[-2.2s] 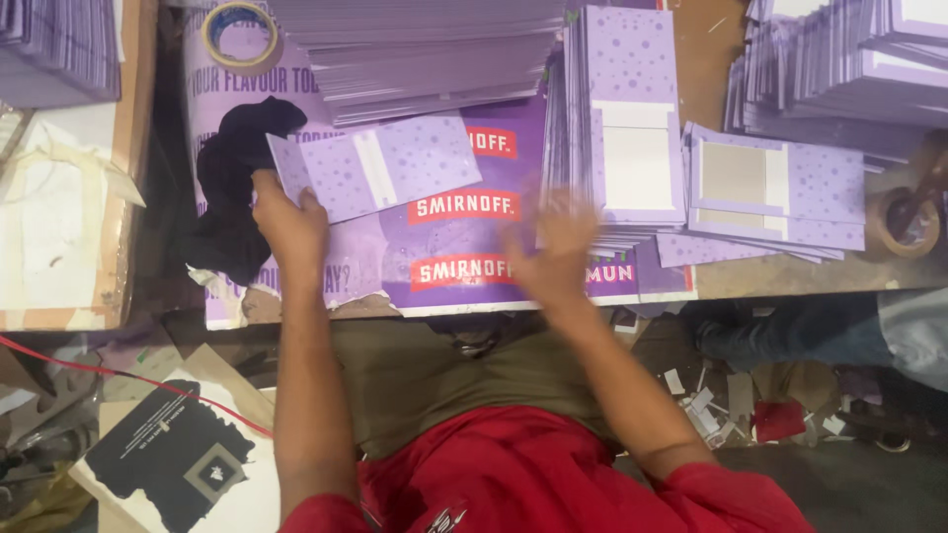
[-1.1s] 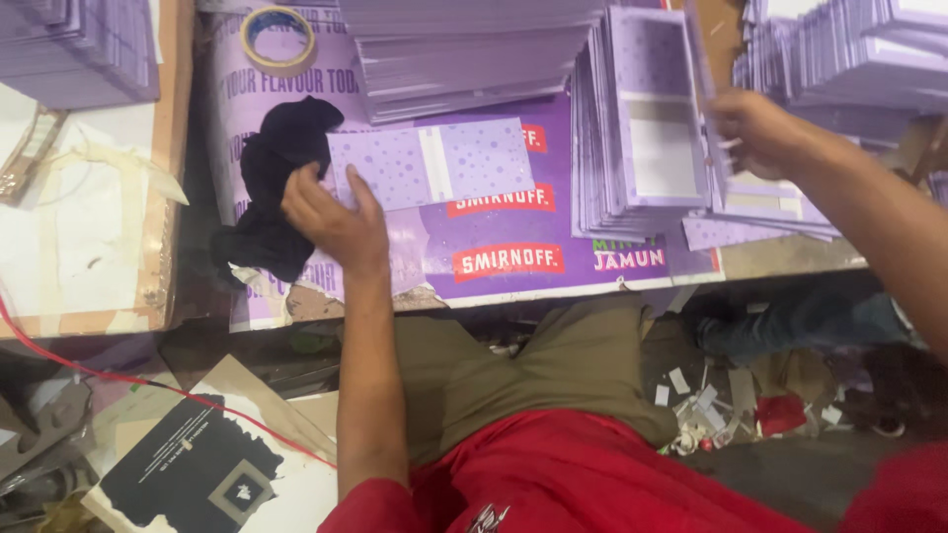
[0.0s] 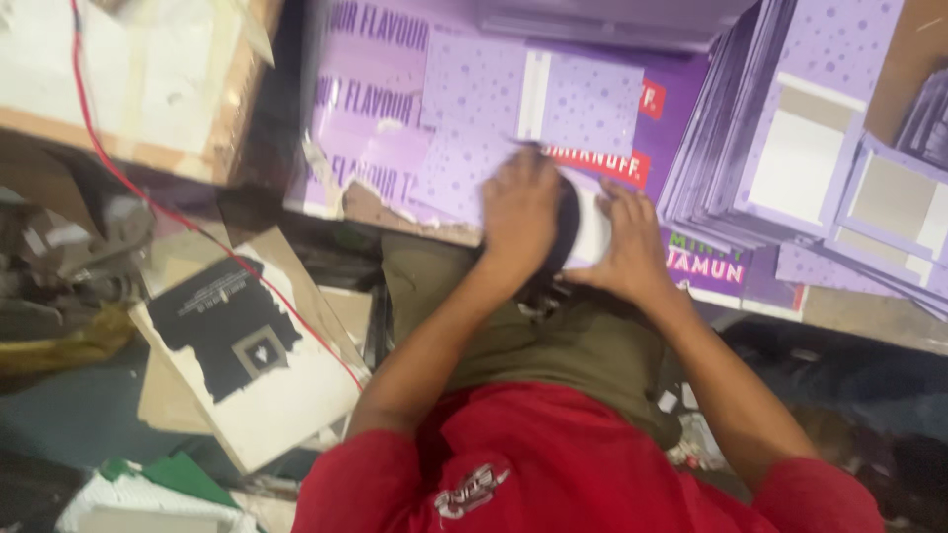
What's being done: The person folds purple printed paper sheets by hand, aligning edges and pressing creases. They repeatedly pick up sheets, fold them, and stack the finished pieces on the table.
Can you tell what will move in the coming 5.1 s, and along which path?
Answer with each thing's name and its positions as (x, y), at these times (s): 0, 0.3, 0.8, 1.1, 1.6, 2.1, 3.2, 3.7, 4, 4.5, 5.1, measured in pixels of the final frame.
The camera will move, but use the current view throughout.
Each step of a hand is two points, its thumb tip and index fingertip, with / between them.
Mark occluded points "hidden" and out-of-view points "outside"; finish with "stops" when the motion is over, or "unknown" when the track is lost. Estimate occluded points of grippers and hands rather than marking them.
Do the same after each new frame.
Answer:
black cloth: (560, 230) (432, 197) (459, 188) (450, 204) (464, 237) (347, 156) stops
purple dotted sheet with white panel: (511, 200) (512, 193) (524, 186) (531, 187) (524, 197) (536, 197) (578, 197) (578, 200) (545, 197) (549, 198) (516, 194)
left hand: (547, 197)/(537, 169) (392, 124)/(369, 114) (485, 180)/(468, 161) (506, 153)/(499, 113) (502, 206)/(516, 175) (493, 147)/(460, 83) (576, 208)/(576, 181) (571, 230)/(576, 181) (461, 178)/(442, 161) (478, 181)/(464, 156) (449, 165)/(415, 173)
right hand: (570, 277)/(601, 200) (567, 281)/(605, 180) (611, 258)/(583, 229) (612, 269)/(577, 240) (614, 276)/(579, 250) (616, 237)/(628, 213) (547, 249)/(544, 210) (549, 257)/(547, 212) (527, 262)/(523, 197) (516, 253)/(510, 199) (478, 224)/(462, 183)

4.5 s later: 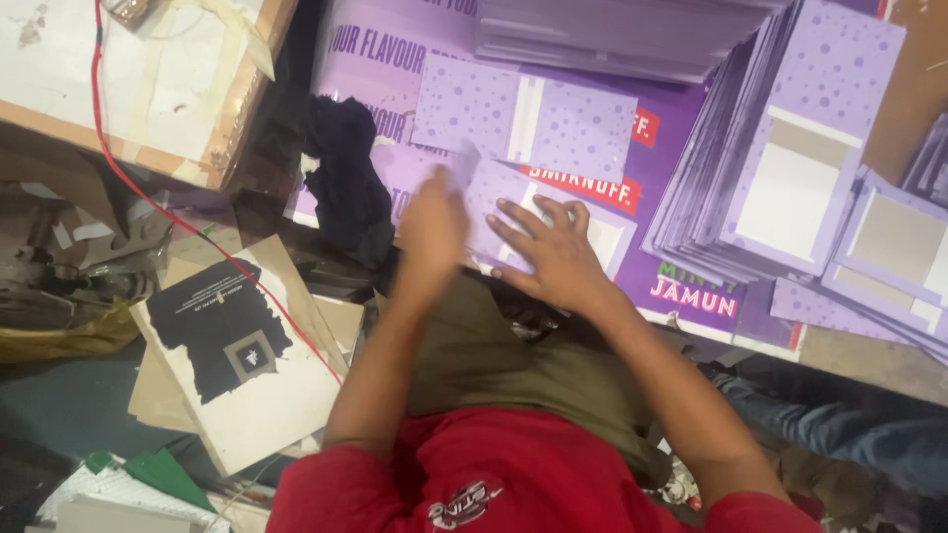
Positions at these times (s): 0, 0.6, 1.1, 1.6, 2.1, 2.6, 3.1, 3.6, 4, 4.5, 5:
purple dotted sheet with white panel: (526, 219) (497, 215) (490, 213) (491, 212) (484, 220) (487, 229) (486, 216) (501, 234) (492, 226) (490, 241) (488, 238)
left hand: (461, 201)/(449, 178) (433, 186)/(401, 192) (435, 187)/(404, 191) (434, 188)/(405, 191) (437, 192)/(407, 186) (435, 192)/(401, 177) (430, 188)/(403, 186) (495, 223)/(484, 160) (491, 216)/(448, 140) (483, 222)/(454, 142) (482, 223)/(451, 142)
right hand: (495, 272)/(490, 219) (459, 242)/(445, 203) (457, 227)/(447, 200) (467, 176)/(468, 146) (456, 217)/(450, 197) (445, 263)/(428, 239) (506, 253)/(498, 240) (514, 216)/(504, 194) (514, 204)/(506, 184) (500, 250)/(487, 222) (494, 257)/(481, 234)

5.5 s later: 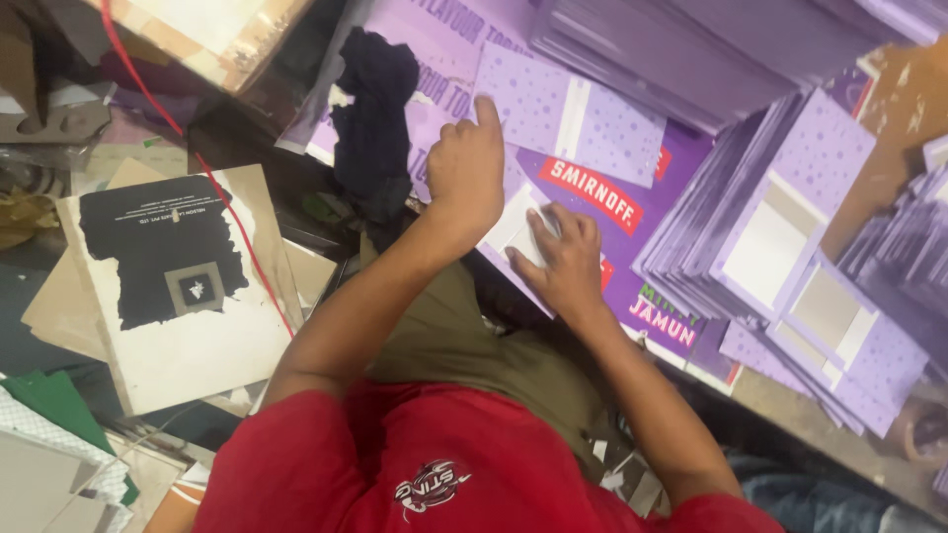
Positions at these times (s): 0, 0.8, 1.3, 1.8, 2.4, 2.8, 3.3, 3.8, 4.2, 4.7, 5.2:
purple dotted sheet with white panel: (511, 222) (500, 210) (497, 210) (494, 207) (494, 202) (582, 125) (574, 130) (576, 126) (580, 123) (593, 124) (593, 124)
purple dotted sheet with grey-white panel: (791, 201) (791, 201) (791, 201) (791, 201) (791, 201) (791, 201) (793, 227) (792, 227) (845, 243) (554, 258) (530, 228)
left hand: (485, 162)/(485, 114) (450, 141)/(438, 121) (448, 146)/(441, 125) (454, 134)/(451, 126) (454, 133)/(455, 119) (504, 83)/(496, 62) (497, 93)/(508, 66) (508, 87)/(507, 71) (516, 84)/(510, 60) (527, 162)/(562, 138) (485, 207)/(489, 156)
right hand: (510, 253)/(529, 215) (507, 254)/(494, 228) (523, 225)/(515, 200) (507, 233)/(497, 204) (540, 194)/(543, 171) (659, 251)/(699, 223) (716, 270)/(810, 260) (733, 272)/(817, 273) (845, 276)/(811, 284) (573, 375)/(626, 288) (525, 290)/(522, 224)

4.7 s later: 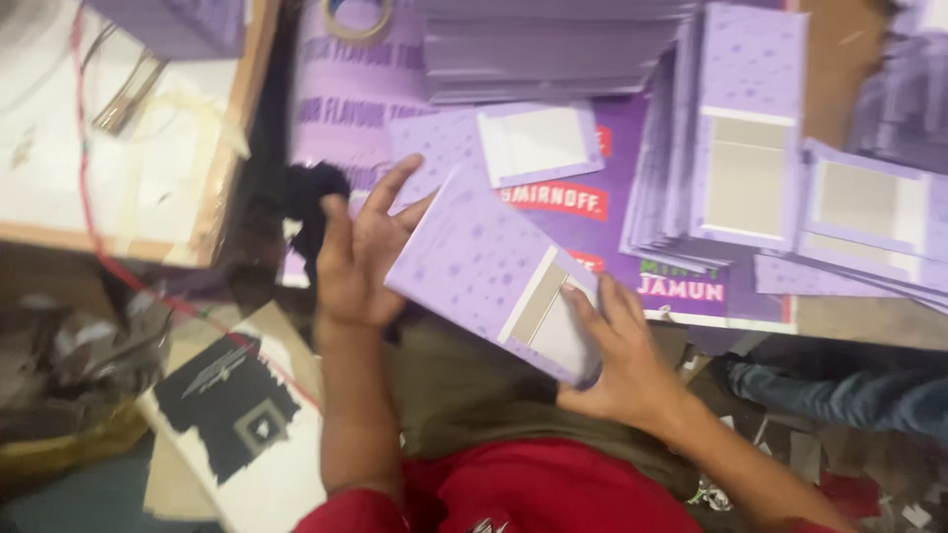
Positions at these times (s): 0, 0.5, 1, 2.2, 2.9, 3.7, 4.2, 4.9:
purple dotted sheet with grey-white panel: (504, 278) (491, 253) (513, 257) (476, 252) (479, 244) (484, 248) (487, 242) (481, 250)
left hand: (382, 236)/(439, 184) (433, 257)/(421, 211) (482, 245)/(465, 200) (401, 230)/(371, 230) (415, 241)/(384, 230) (415, 240)/(385, 223) stops
right hand: (567, 379)/(574, 280) (508, 311)/(477, 255) (499, 298)/(483, 258) (439, 268)/(419, 246) (437, 279)/(418, 259) (445, 223)/(434, 202) (440, 212)/(437, 191) (425, 293)/(412, 269)

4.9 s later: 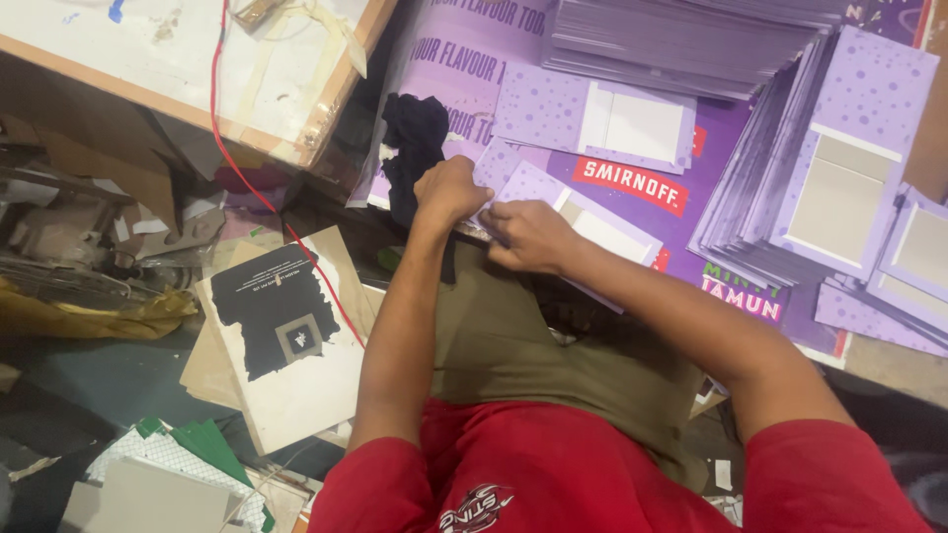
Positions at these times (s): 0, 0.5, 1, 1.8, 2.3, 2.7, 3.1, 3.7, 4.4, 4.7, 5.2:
black cloth: (413, 148) (413, 148) (413, 148) (413, 148) (413, 148) (413, 148) (413, 148) (412, 133) (561, 265) (518, 227) (513, 219)
purple dotted sheet with grey-white panel: (555, 222) (549, 218) (582, 234) (537, 214) (539, 216) (539, 217) (561, 183) (528, 219) (544, 217) (547, 226) (532, 214)
left hand: (491, 194)/(469, 180) (490, 188)/(481, 169) (550, 240)/(552, 215) (489, 202)/(469, 193) (489, 201)/(466, 191) (481, 203)/(475, 197) (484, 178)/(487, 163) (433, 166)/(415, 149) (639, 234)/(622, 220) (520, 143)/(501, 131) (600, 187)/(591, 179)
right hand: (495, 248)/(488, 224) (560, 259)/(556, 226) (558, 241)/(561, 221) (533, 256)/(521, 226) (561, 216)/(568, 188) (537, 265)/(564, 204) (598, 262)/(589, 168) (624, 236)/(603, 230) (624, 237)/(606, 232) (621, 236)/(603, 234) (615, 237)/(602, 244)

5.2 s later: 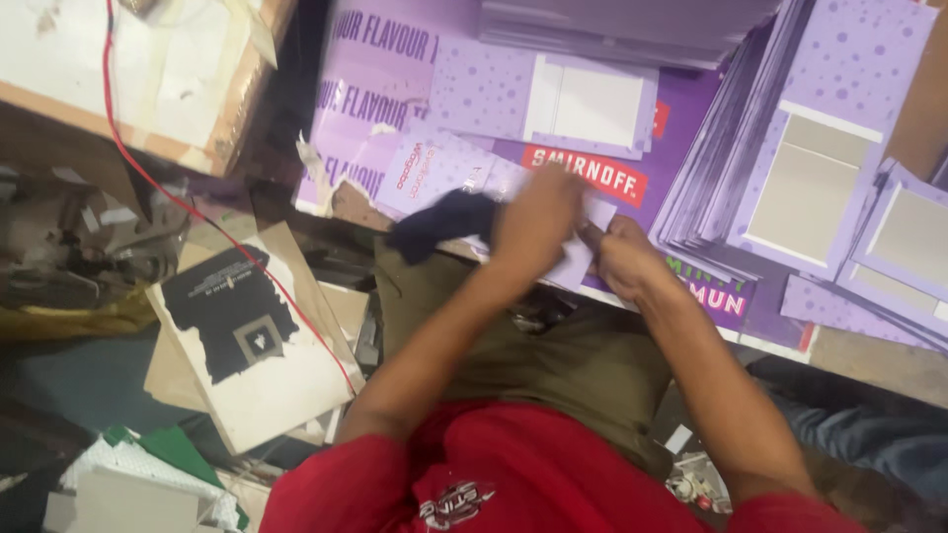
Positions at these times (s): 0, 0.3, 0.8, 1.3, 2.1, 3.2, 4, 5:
black cloth: (467, 219) (436, 223) (399, 206) (406, 201) (405, 207) (409, 210) (377, 193) (377, 193)
purple dotted sheet with grey-white panel: (496, 204) (516, 213) (528, 133) (544, 107) (549, 102) stops
purple dotted sheet with grey panel: (829, 133) (829, 133) (829, 133) (829, 133) (829, 133) (897, 130) (551, 241) (548, 238)
left hand: (557, 179)/(548, 170) (466, 137)/(455, 128) (361, 119)/(347, 135) (371, 121)/(362, 138) (379, 127)/(366, 143) (397, 132)/(377, 138) (491, 230)/(495, 196) (490, 223)/(487, 188)
right hand: (584, 225)/(573, 231) (593, 225)/(578, 223) (640, 206)/(613, 176) (617, 172)/(611, 103) (511, 149)/(523, 92) (856, 179)/(865, 174) (533, 283)/(532, 248) (571, 237)/(566, 214)

